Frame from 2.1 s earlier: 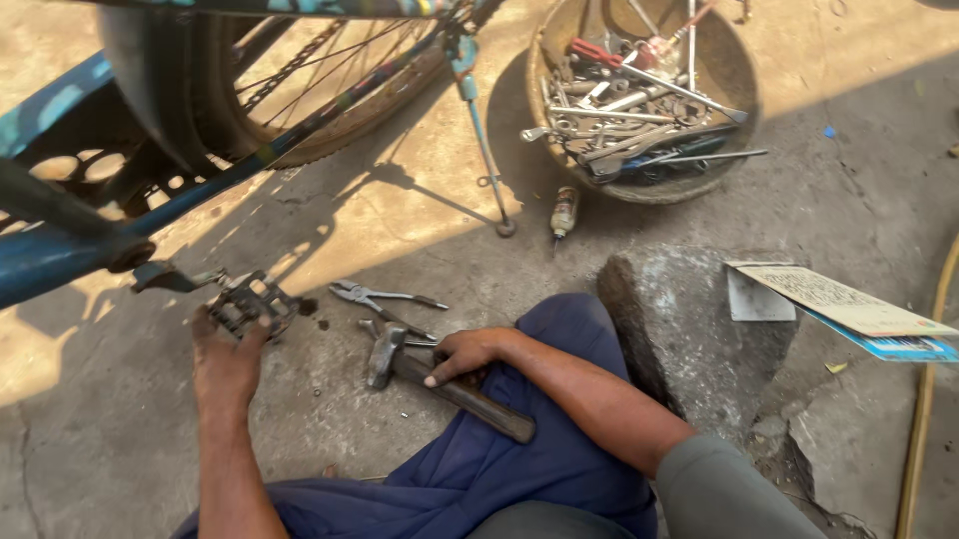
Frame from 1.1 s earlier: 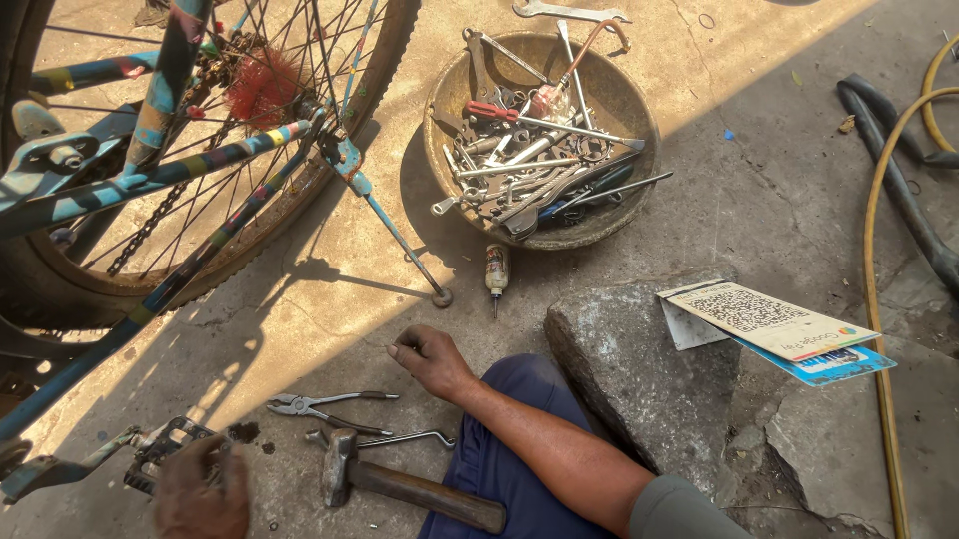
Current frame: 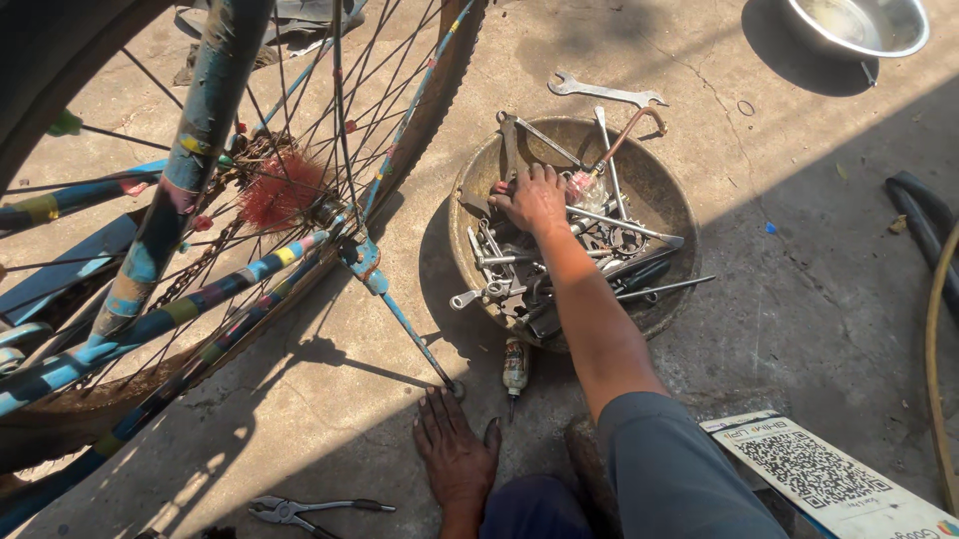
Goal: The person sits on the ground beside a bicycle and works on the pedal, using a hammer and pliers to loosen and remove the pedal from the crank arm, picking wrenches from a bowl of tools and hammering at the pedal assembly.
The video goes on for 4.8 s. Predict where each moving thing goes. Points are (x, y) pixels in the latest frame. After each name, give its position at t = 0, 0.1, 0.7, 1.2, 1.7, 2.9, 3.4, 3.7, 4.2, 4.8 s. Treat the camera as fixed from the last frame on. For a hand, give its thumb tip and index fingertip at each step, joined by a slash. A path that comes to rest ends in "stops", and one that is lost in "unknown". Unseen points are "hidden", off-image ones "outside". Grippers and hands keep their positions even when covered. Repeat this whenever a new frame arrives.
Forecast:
red-handled screwdriver: (506, 189) (507, 186) (518, 256) (543, 263) stops
short steel punch: hidden hidden hidden hidden hidden hidden hidden hidden (528, 172) outside
small plastic bag with red contents: (586, 189) (586, 189) (586, 189) (594, 183) stops
left hand: (495, 422)/(442, 389) (494, 420)/(440, 387) (491, 422)/(437, 391) (493, 421)/(439, 390) (493, 417)/(439, 387) (494, 414)/(442, 385) (495, 413)/(444, 385) (495, 415)/(443, 385) (498, 423)/(440, 391) outside
right hand: (487, 198)/(522, 170) (485, 196)/(523, 168) (516, 254)/(528, 234) (535, 183)/(536, 180) (533, 196)/(544, 195) (529, 186)/(533, 184) (532, 185)/(535, 184) (536, 180)/(539, 182) (538, 137)/(549, 140) outside

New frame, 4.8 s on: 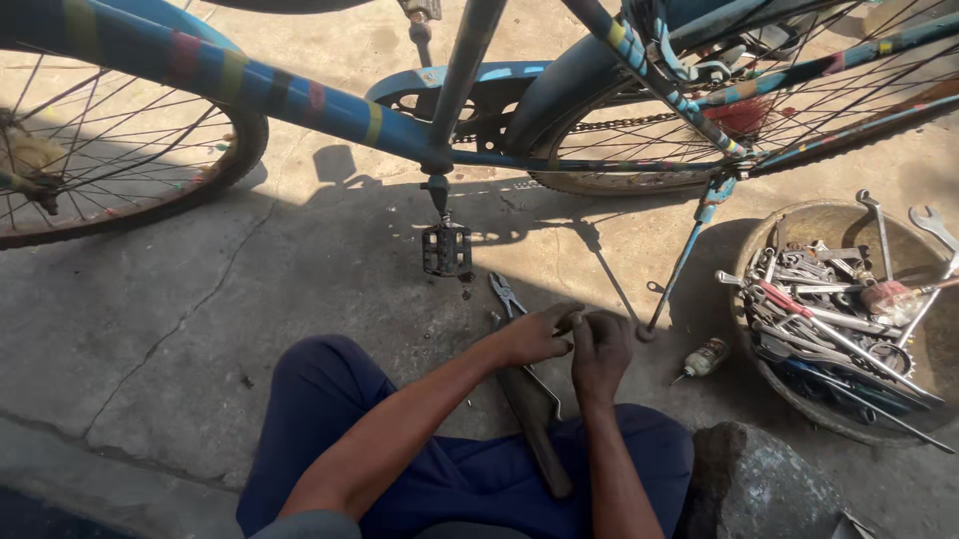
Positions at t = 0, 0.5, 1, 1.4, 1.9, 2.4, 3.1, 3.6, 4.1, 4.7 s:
wooden-handled hammer: (532, 424) (524, 404) (526, 392) (556, 361) (565, 348) (563, 279) (561, 285) (570, 334) (558, 283) (548, 272)
short steel punch: (571, 323) (513, 204) (510, 177) (506, 186) (504, 189) (503, 190) (496, 198) (495, 191) (485, 189) (476, 189)
left hand: (564, 340)/(571, 303) (503, 207)/(508, 201) (516, 189)/(510, 168) (517, 196)/(504, 179) (514, 198)/(498, 184) (512, 201)/(499, 182) (509, 203)/(496, 186) (507, 202)/(494, 181) (496, 203)/(484, 181) (497, 200)/(495, 179)
right hand: (583, 316)/(587, 319) (500, 361)/(525, 362) (504, 361)/(505, 348) (547, 327)/(554, 314) (563, 309)/(568, 296) (573, 241)/(576, 236) (565, 245)/(567, 235) (575, 295)/(574, 293) (576, 245)/(574, 241) (554, 232)/(560, 225)

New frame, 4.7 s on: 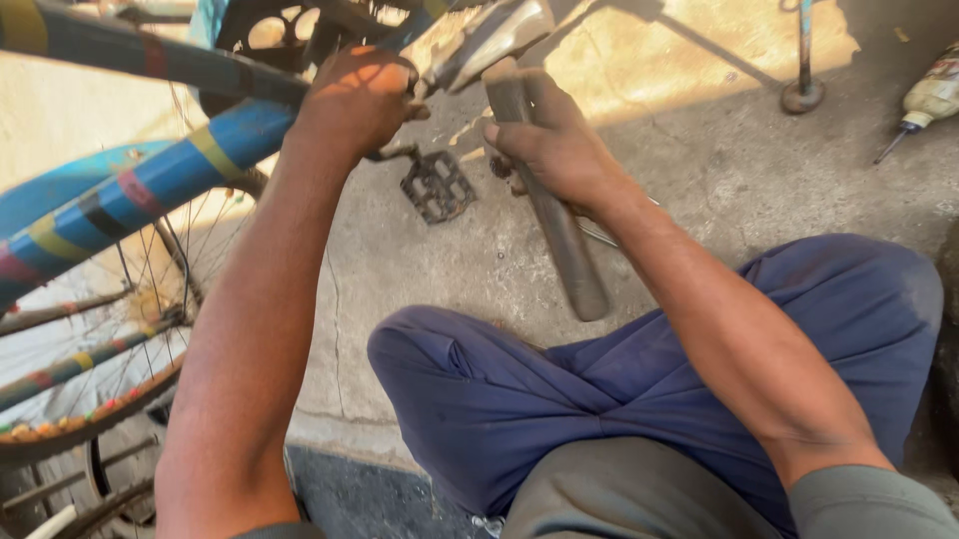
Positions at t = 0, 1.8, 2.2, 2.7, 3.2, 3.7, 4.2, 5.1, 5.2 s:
wooden-handled hammer: (536, 165) (601, 215) (609, 278) (583, 296) stops
black pedal with crank arm: (437, 187) (437, 187) (437, 187) (437, 187) (437, 187) (445, 178) (447, 187) (416, 196) (413, 200)
short steel punch: (421, 88) hidden (573, 282) (521, 330) stops
small metal cotter pin: hidden hidden (387, 199) (362, 187) (333, 174) hidden hidden hidden hidden
right hand: (500, 116)/(513, 88) (586, 157)/(598, 130) (634, 221)/(667, 200) (670, 196)/(688, 182) (674, 187)/(692, 176) (679, 182)/(697, 171) (682, 168)/(699, 159) (479, 259)/(473, 232) (483, 256)/(476, 234)

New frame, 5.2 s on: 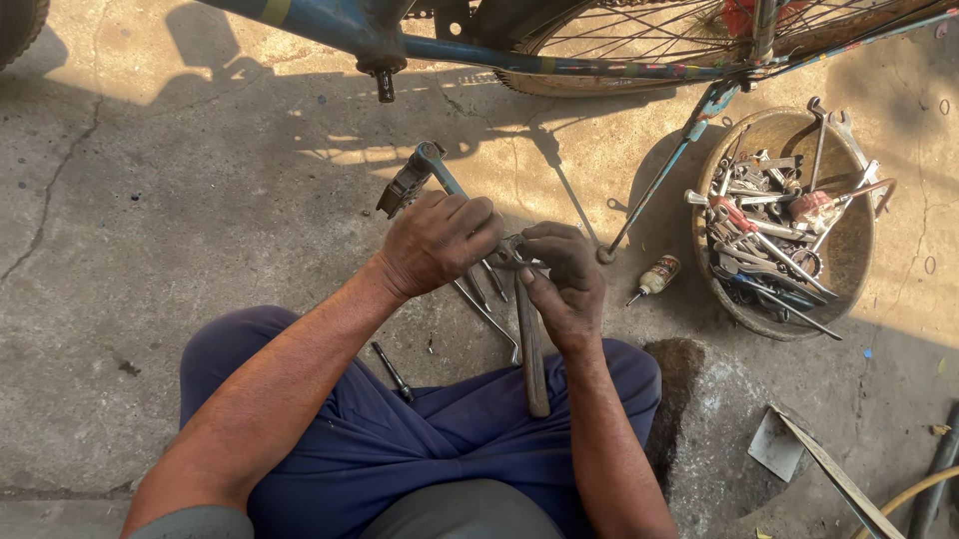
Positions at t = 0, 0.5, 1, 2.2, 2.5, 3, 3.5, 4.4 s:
black pedal with crank arm: (402, 189) (383, 189) (380, 193) (393, 185) (392, 171) (390, 174) stops
small metal cotter pin: hidden hidden hidden hidden hidden hidden (372, 150) (452, 258)
left hand: (494, 229)/(490, 225) (475, 204)/(460, 195) (394, 116)/(392, 128) (400, 95)/(405, 104) (398, 90)/(405, 97) (407, 94)/(405, 93) (362, 153)/(362, 128) (437, 270)/(443, 247)
right hand: (524, 271)/(530, 251) (489, 216)/(491, 199) (385, 113)/(384, 87) (401, 92)/(406, 82) (401, 95)/(407, 80) (430, 180)/(433, 162) (451, 243)/(451, 237) (485, 267)/(460, 281)

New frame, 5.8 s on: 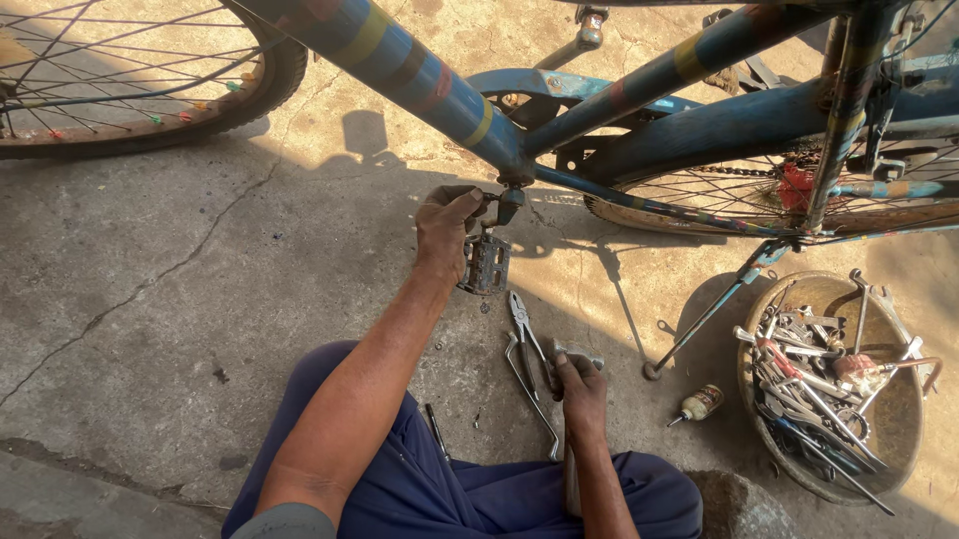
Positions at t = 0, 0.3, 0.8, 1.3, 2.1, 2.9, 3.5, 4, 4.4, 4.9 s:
wooden-handled hammer: (574, 427) (574, 421) (570, 420) (604, 281) (516, 192) (566, 243) (573, 381) (617, 318) (571, 322) (560, 331)
black pedal with crank arm: (484, 265) (484, 265) (496, 259) (480, 260) (475, 259) (409, 256) (442, 241) (436, 251) (438, 249) (433, 242)
left hand: (479, 195)/(476, 194) (492, 195)/(491, 194) (492, 218)/(495, 222) (482, 211)/(530, 229) (477, 209)/(505, 236) (446, 193)/(464, 208) (449, 200)/(460, 196) (439, 195)/(453, 188) (440, 192)/(456, 184) (433, 186)/(453, 176)
right hand: (562, 357)/(553, 361) (581, 364)/(573, 367) (558, 406)/(567, 407) (589, 328)/(608, 274) (492, 188)/(420, 165) (575, 299)/(579, 241) (570, 384)/(573, 367) (605, 321)/(619, 303) (570, 321)/(580, 299) (545, 337)/(551, 319)

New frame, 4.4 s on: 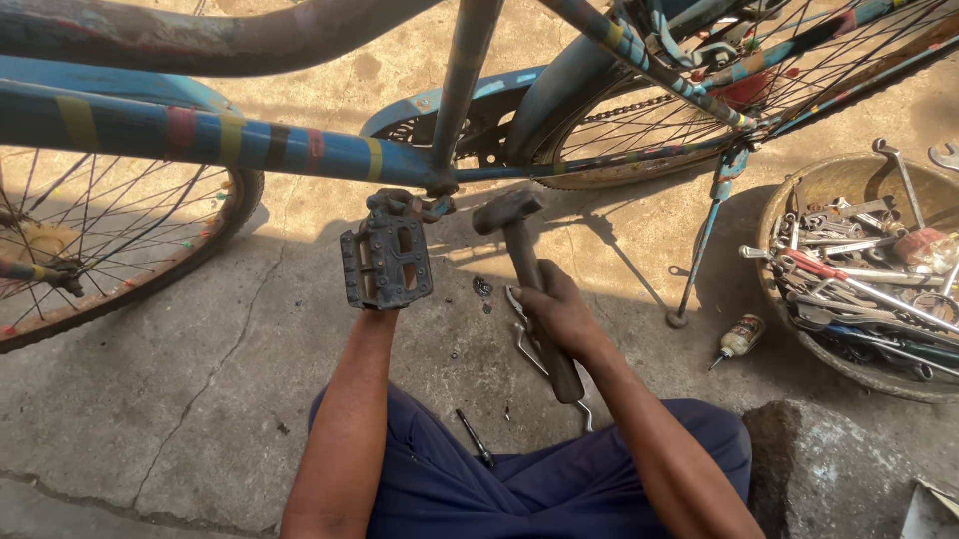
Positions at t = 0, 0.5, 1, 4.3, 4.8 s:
wooden-handled hammer: (532, 287) (530, 300) (543, 426) (534, 490) (534, 490)
black pedal with crank arm: (387, 262) (381, 257) (364, 267) hidden (363, 308)
left hand: (367, 215)/(389, 203) (359, 212)/(386, 198) (314, 263)/(369, 243) unknown
right hand: (517, 286)/(530, 263) (507, 308)/(518, 291) (522, 429)/(527, 418) outside outside

